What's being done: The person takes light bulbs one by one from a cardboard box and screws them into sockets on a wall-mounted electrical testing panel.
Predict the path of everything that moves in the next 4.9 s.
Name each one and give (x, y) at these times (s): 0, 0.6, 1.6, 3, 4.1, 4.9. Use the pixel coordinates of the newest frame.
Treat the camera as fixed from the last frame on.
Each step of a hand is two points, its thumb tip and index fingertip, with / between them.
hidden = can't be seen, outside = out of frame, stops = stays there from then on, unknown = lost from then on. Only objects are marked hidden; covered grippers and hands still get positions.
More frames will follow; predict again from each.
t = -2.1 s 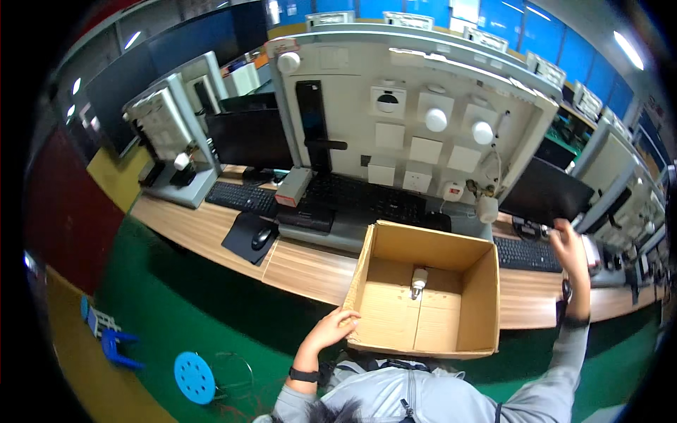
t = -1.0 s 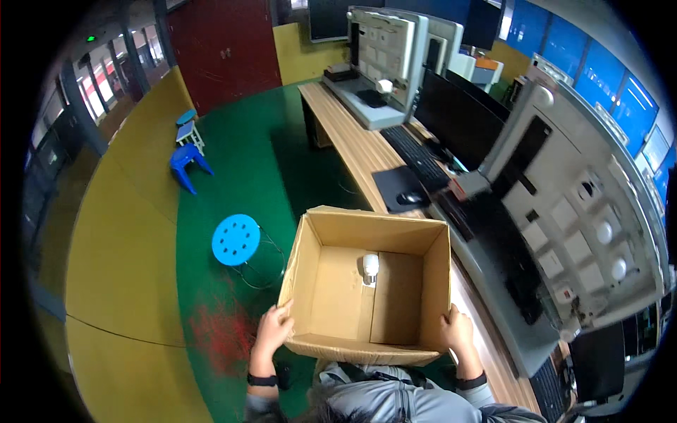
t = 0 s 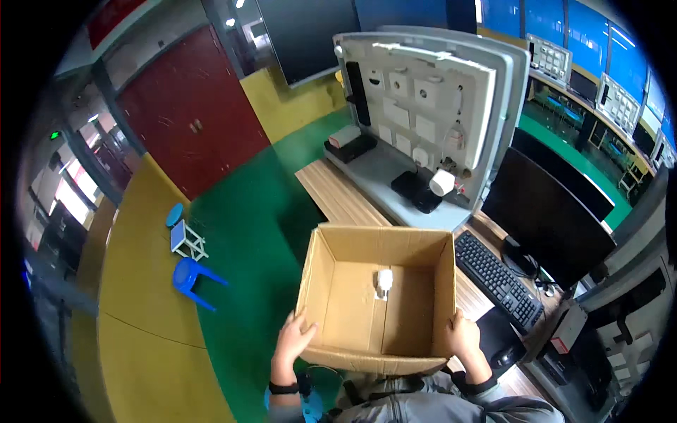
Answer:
open cardboard box: (378, 299) (347, 217) (339, 195) (342, 200) stops
white light bulb: (385, 282) (385, 282) hidden (482, 132) (477, 134) (485, 135)
left hand: (317, 324)/(304, 308) (300, 212)/(303, 206) (299, 193)/(310, 193) stops
right hand: (447, 323)/(456, 316) (379, 255)/(390, 262) (374, 221)/(378, 222) (440, 105)/(446, 118) (441, 108)/(443, 111) (451, 109)/(457, 119)

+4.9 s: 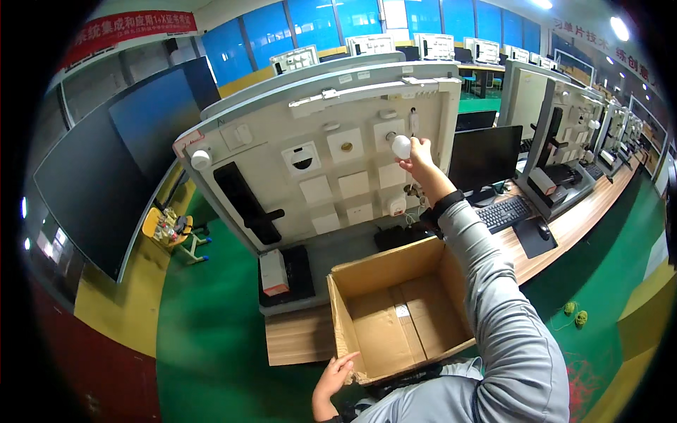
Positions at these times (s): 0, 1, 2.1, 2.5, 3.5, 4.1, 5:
white light bulb: (400, 145) (397, 144) (400, 148) (407, 150) (362, 155) (350, 151) (351, 152)
right hand: (413, 134)/(412, 142) (404, 135)/(394, 150) (401, 141)/(400, 158) (421, 149)/(404, 159) (356, 164)/(380, 153) (342, 160)/(363, 147) (354, 139)/(348, 155)

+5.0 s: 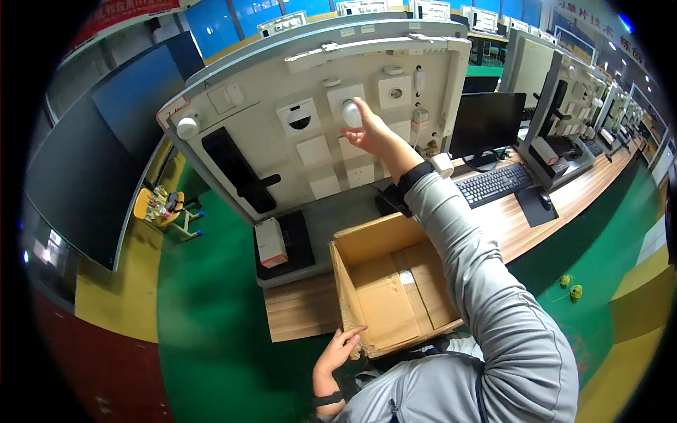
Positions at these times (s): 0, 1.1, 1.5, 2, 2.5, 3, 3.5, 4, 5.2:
open cardboard box: (402, 282) (403, 281) (404, 281) (405, 281) (404, 281) (401, 283) (405, 276) (417, 279) (472, 306)
left hand: (360, 338)/(365, 329) (360, 338)/(365, 329) (360, 337)/(364, 327) (360, 337)/(365, 329) (361, 336)/(366, 327) (357, 337)/(363, 329) (353, 337)/(357, 326) (364, 343)/(363, 326) (395, 353)/(395, 339)
right hand: (354, 98)/(348, 116) (344, 124)/(370, 104) (356, 98)/(355, 130) (346, 127)/(364, 111) (357, 99)/(348, 132) (348, 132)/(365, 105) (334, 128)/(357, 118) (481, 178)/(482, 165) (532, 333)/(533, 314)

